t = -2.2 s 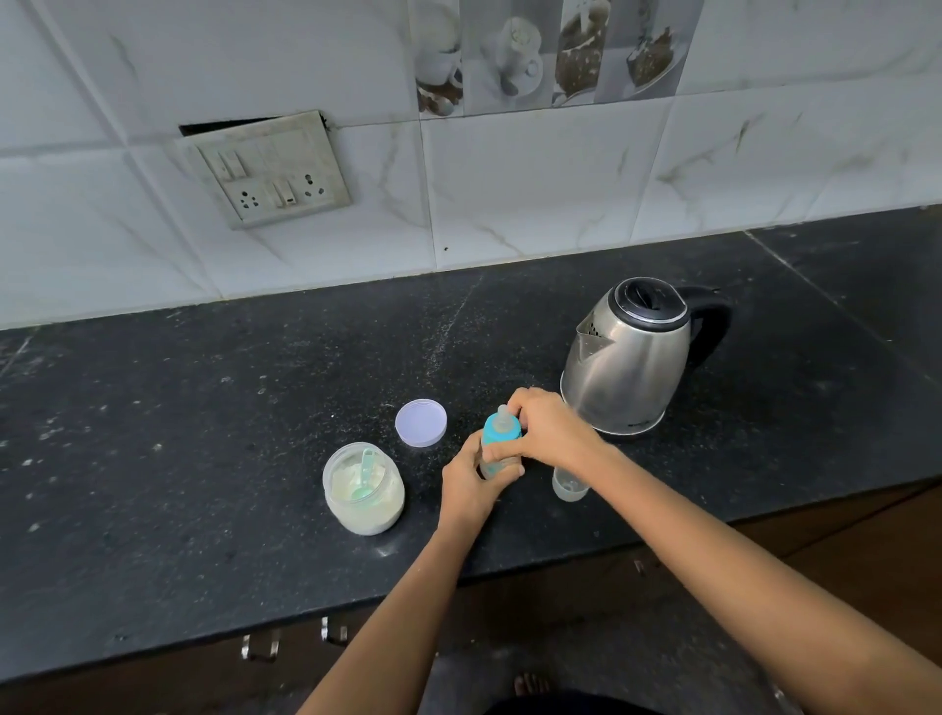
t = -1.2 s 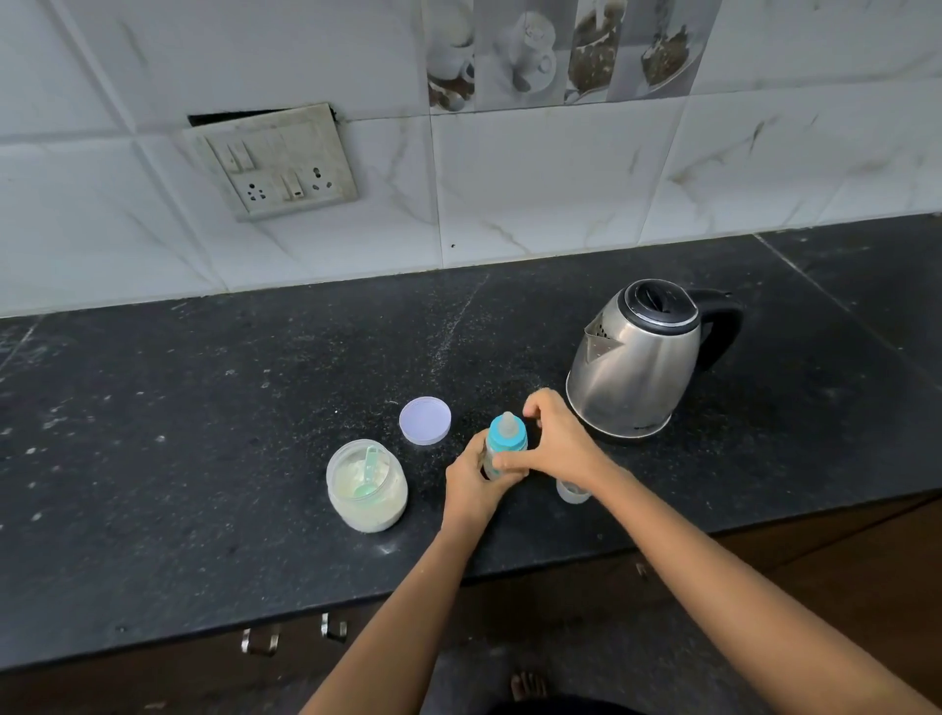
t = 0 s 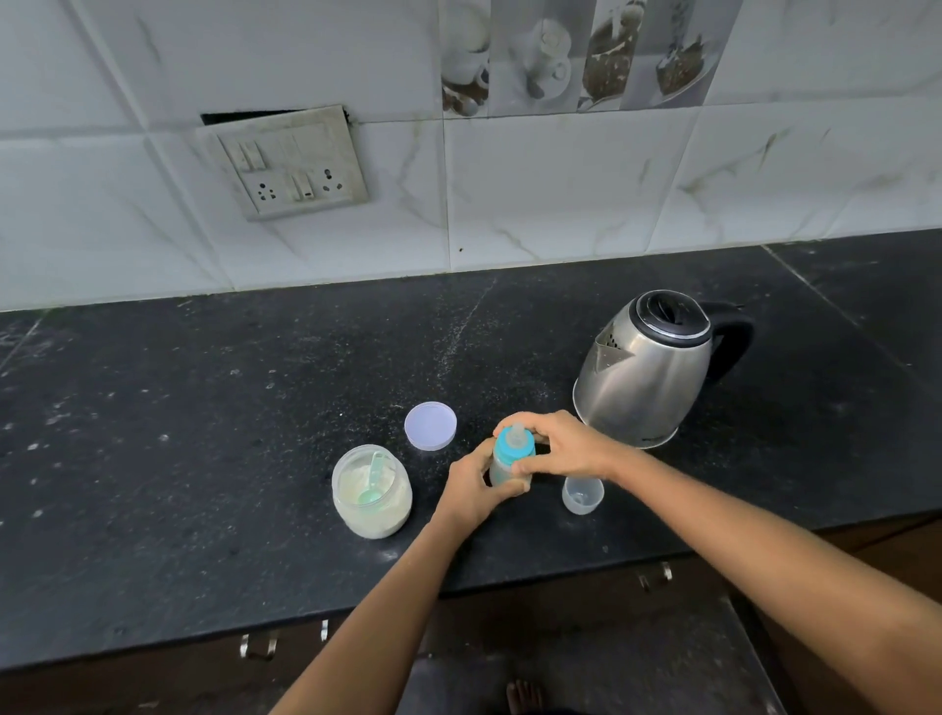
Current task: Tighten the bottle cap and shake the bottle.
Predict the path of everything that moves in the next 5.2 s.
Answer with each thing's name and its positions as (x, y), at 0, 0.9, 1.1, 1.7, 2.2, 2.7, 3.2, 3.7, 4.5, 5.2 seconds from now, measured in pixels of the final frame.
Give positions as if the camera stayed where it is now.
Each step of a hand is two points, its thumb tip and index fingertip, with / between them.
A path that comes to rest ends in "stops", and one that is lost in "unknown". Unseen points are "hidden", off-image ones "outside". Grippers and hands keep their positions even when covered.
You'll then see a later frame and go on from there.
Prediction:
baby bottle with colored print: (509, 469) (514, 469) (512, 470) (513, 470) (510, 474) (505, 476) (511, 467) (532, 404) (528, 387) (525, 389)
blue screw ring with nipple: (515, 444) (516, 442) (515, 443) (513, 446) (513, 452) (506, 442) (514, 448) (542, 363) (531, 343) (542, 349)
clear plastic bottle cap: (583, 494) (583, 494) (583, 494) (538, 424) (513, 442) (506, 432) (517, 433) (553, 342) (535, 328) (545, 335)
left hand: (526, 487)/(518, 445) (531, 480)/(510, 440) (532, 484)/(509, 440) (531, 483)/(510, 440) (533, 482)/(511, 443) (531, 482)/(510, 444) (501, 489)/(464, 435) (474, 473)/(463, 438) stops
right hand: (513, 470)/(497, 436) (532, 485)/(585, 435) (556, 522)/(616, 475) (550, 437)/(514, 388) (528, 447)/(489, 436) (498, 449)/(524, 424) (501, 481)/(507, 432) (529, 370)/(516, 368) (542, 331)/(518, 342) (547, 334)/(519, 347)

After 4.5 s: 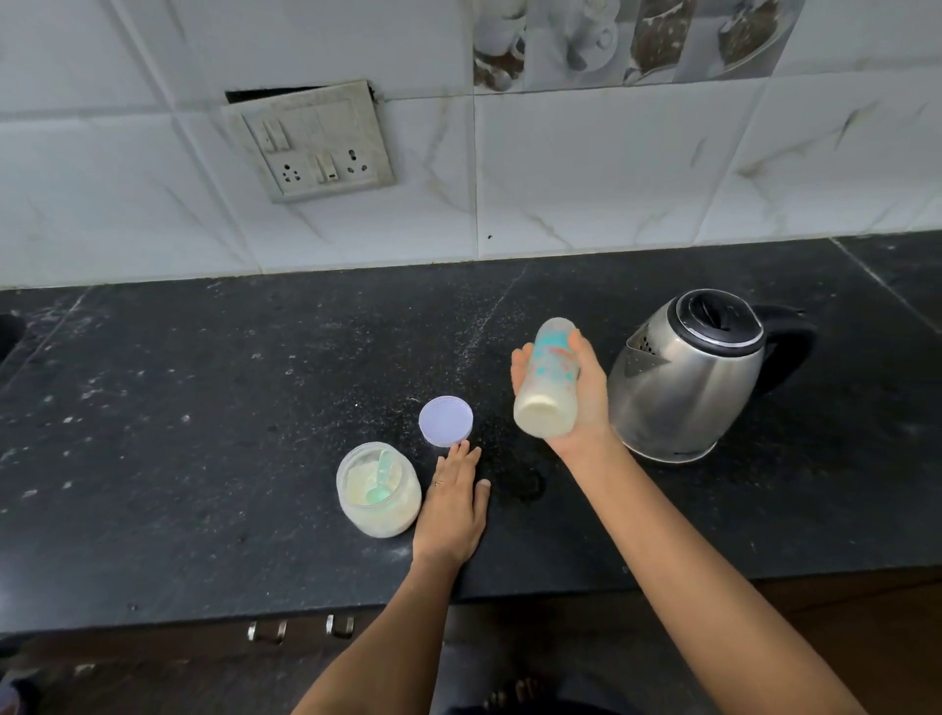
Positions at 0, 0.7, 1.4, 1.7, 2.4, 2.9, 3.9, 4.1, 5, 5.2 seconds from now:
baby bottle with colored print: (548, 391) (544, 394) (562, 422) (564, 433) (557, 485) (574, 471) (569, 424) (573, 441) (565, 429) (569, 456)
blue screw ring with nipple: (553, 343) (565, 352) (572, 368) (568, 376) (548, 426) (556, 416) (559, 399) (559, 396) (561, 381) (561, 402)
clear plastic bottle cap: (556, 329) (570, 336) (575, 349) (569, 359) (544, 405) (549, 395) (555, 386) (556, 384) (560, 368) (558, 378)
right hand: (567, 331)/(540, 341) (571, 335)/(539, 348) (589, 351)/(550, 354) (586, 358)/(544, 353) (555, 410)/(520, 406) (561, 398)/(531, 392) (582, 382)/(551, 385) (574, 382)/(530, 385) (571, 372)/(533, 361) (564, 383)/(542, 372)

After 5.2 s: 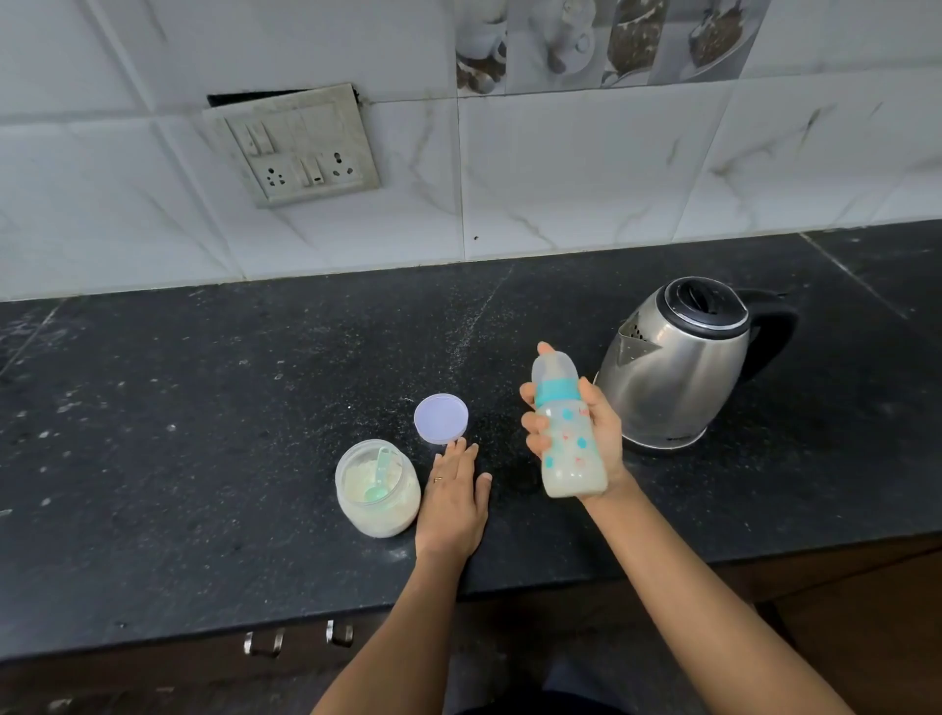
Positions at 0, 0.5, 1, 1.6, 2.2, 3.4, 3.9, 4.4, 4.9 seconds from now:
baby bottle with colored print: (568, 444) (574, 424) (564, 413) (570, 447) (563, 427) (575, 424) (548, 409) (554, 417) (547, 413)
blue screw ring with nipple: (558, 391) (560, 369) (562, 376) (558, 400) (553, 383) (566, 371) (562, 378) (555, 365) (555, 367)
right hand: (561, 371)/(536, 363) (572, 362)/(533, 357) (576, 368)/(539, 367) (563, 390)/(534, 396) (570, 374)/(526, 375) (571, 363)/(534, 366) (572, 359)/(548, 359) (568, 377)/(531, 352) (561, 386)/(541, 352)

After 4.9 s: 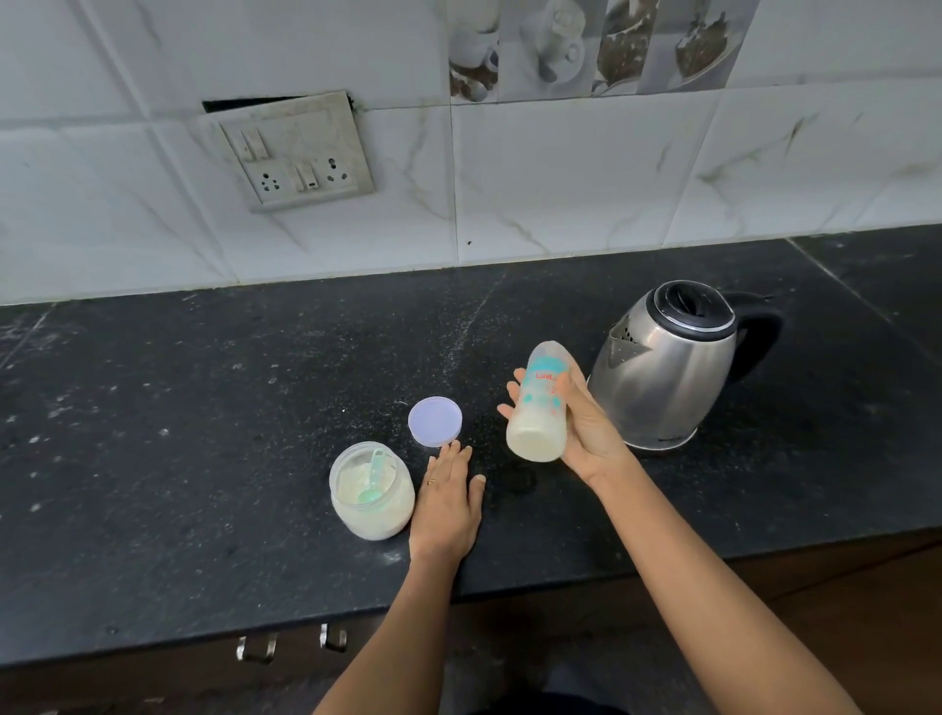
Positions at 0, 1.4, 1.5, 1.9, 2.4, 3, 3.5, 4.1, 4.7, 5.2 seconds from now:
baby bottle with colored print: (540, 414) (530, 432) (532, 440) (529, 430) (536, 411) (527, 432) (534, 402) (533, 417) (526, 437) (547, 393)
blue screw ring with nipple: (548, 369) (542, 381) (536, 388) (549, 381) (563, 367) (542, 382) (561, 358) (559, 372) (545, 387) (582, 356)
clear plastic bottle cap: (551, 352) (546, 357) (537, 361) (557, 358) (574, 348) (549, 356) (572, 337) (572, 352) (555, 364) (595, 338)
right hand: (554, 387)/(534, 354) (526, 400)/(538, 340) (522, 405)/(534, 340) (522, 400)/(547, 337) (534, 388)/(561, 331) (524, 400)/(544, 335) (534, 371)/(561, 321) (533, 387)/(564, 334) (523, 401)/(548, 344) (549, 365)/(581, 321)

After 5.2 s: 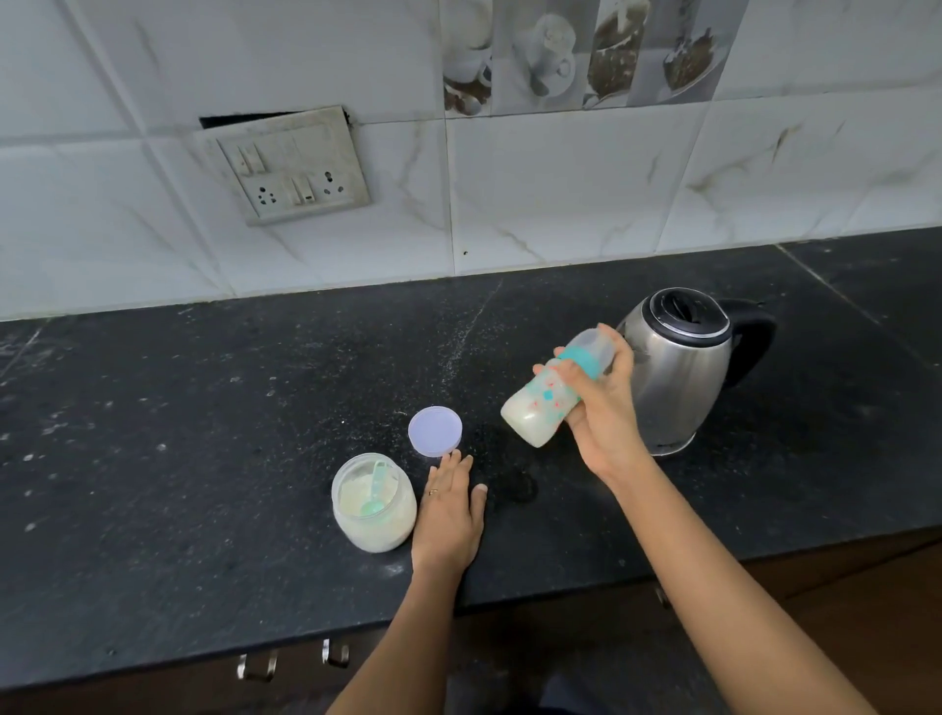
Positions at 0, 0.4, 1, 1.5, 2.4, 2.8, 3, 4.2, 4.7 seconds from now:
baby bottle with colored print: (548, 401) (532, 425) (525, 419) (525, 442) (512, 449) (534, 402) (517, 453) (525, 463) (520, 425)
blue screw ring with nipple: (581, 364) (557, 380) (554, 373) (544, 396) (524, 401) (569, 370) (526, 403) (532, 413) (544, 379)
clear plastic bottle cap: (595, 346) (568, 359) (565, 352) (554, 372) (529, 375) (582, 356) (531, 378) (536, 389) (554, 363)
right hand: (550, 373)/(580, 329) (535, 389)/(561, 339) (526, 381)/(558, 334) (519, 407)/(546, 351) (502, 412)/(523, 353) (540, 370)/(571, 338) (507, 414)/(522, 356) (517, 422)/(527, 370) (525, 384)/(542, 346)

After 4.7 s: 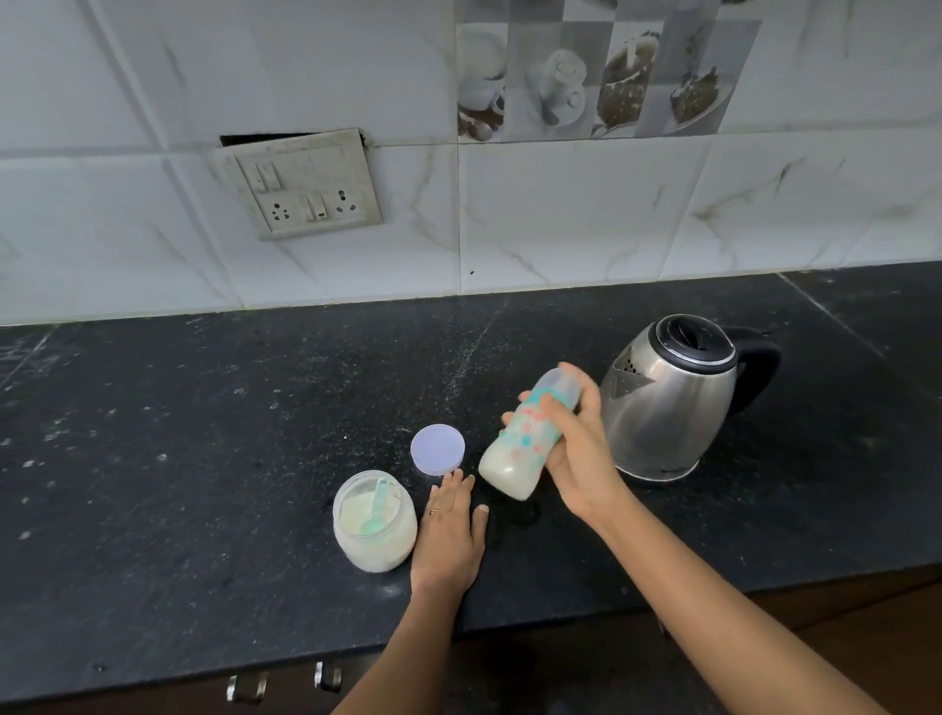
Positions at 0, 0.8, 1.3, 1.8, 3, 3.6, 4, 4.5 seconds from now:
baby bottle with colored print: (524, 447) (519, 455) (516, 485) (522, 444) (508, 473) (508, 488) (512, 453) (506, 484)
blue screw ring with nipple: (549, 401) (535, 405) (518, 431) (542, 394) (518, 418) (504, 437) (521, 404) (508, 429)
clear plastic bottle cap: (559, 385) (542, 385) (520, 404) (551, 375) (521, 393) (502, 409) (526, 379) (507, 401)
right hand: (530, 405)/(548, 368) (517, 410)/(532, 366) (509, 435)/(512, 382) (526, 397)/(543, 359) (506, 422)/(517, 373) (493, 452)/(493, 390) (504, 412)/(517, 357) (494, 439)/(499, 378)

